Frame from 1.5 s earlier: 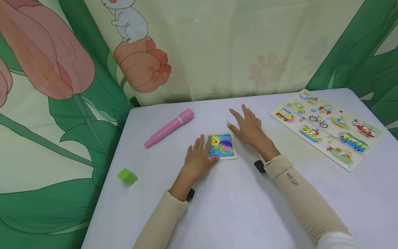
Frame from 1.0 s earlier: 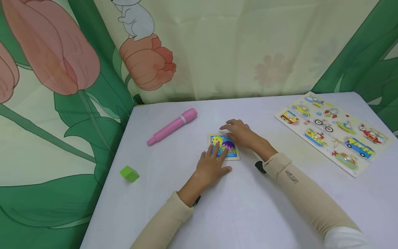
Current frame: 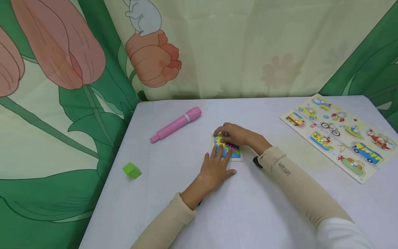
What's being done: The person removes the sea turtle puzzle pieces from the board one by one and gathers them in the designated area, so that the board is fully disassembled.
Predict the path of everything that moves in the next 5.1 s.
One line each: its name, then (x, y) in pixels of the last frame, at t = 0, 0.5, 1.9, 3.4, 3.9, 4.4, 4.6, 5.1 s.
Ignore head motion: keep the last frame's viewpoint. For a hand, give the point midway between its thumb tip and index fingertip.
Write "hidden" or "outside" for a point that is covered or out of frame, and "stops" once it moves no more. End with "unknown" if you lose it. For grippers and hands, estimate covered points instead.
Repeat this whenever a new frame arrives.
blue corner puzzle piece with yellow turtle head: (218, 140) (219, 138) (246, 129) stops
blue and yellow edge puzzle piece: (228, 139) (228, 139) (228, 139) (226, 139) (226, 139) (239, 126) (258, 123) (258, 129)
right hand: (220, 139) (220, 136) (248, 127) (225, 141) (225, 141) (243, 125) (259, 122) (261, 126)

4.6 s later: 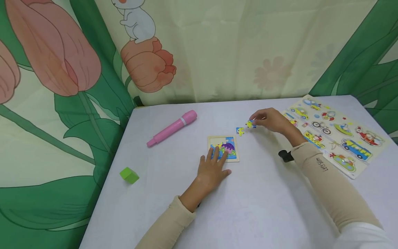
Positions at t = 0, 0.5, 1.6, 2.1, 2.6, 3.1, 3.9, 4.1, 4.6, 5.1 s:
blue corner puzzle piece with purple tip: (230, 140) (230, 140) (229, 140) (229, 139) (229, 139) (230, 138) (267, 129) stops
right hand: (253, 122) (255, 127) (229, 140) (229, 142) (229, 143) (231, 139) (270, 127) (270, 126) (260, 127) (224, 142)

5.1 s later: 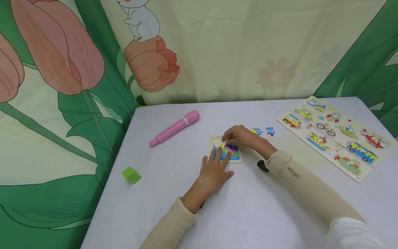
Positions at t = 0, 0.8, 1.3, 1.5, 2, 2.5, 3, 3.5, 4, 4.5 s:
blue edge puzzle piece with turtle flipper: hidden (217, 149) (217, 149) (217, 149) (217, 148) (219, 143) (246, 142) stops
left hand: (234, 164) (231, 172) (237, 171) stops
right hand: (227, 143) (225, 144) (219, 147) (219, 148) (218, 148) (222, 141) (249, 140) (247, 140) (248, 140) (235, 143)

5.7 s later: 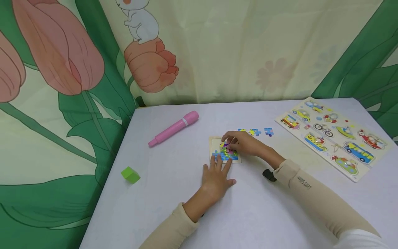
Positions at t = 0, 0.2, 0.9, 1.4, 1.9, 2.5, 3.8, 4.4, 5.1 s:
yellow, green and purple center puzzle piece: (225, 146) (227, 142) (258, 141) (257, 142) hidden hidden (257, 142) stops
purple turtle shell puzzle piece: (232, 148) (232, 148) (232, 148) (232, 148) (232, 147) (232, 147) (271, 134) (272, 141) hidden
right hand: (228, 145) (231, 141) (261, 137) (258, 138) (235, 147) (234, 148) (275, 133) (275, 138) (260, 137)

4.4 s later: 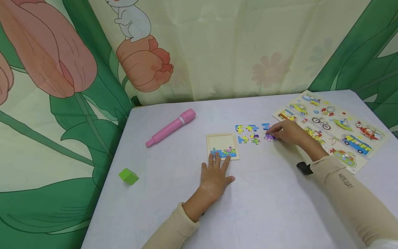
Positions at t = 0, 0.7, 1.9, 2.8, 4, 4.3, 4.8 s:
blue water corner puzzle piece: (214, 153) (214, 153) (214, 153) (214, 153) (216, 153) (235, 148) (247, 153)
left hand: (234, 168) (234, 169) (228, 178) stops
right hand: (273, 134) (257, 133) (226, 139) (217, 153) (220, 148) (238, 142) (249, 148)

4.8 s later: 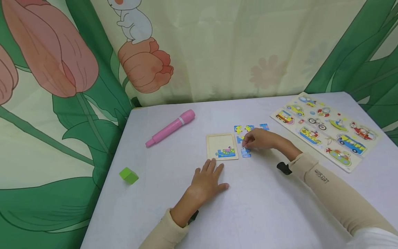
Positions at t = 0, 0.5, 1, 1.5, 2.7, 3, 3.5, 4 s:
blue and green edge puzzle piece: (222, 153) (222, 153) (221, 154) (222, 152) (235, 148) (257, 151) stops
right hand: (247, 147) (236, 147) (225, 154) (225, 154) (239, 146) (260, 149) stops

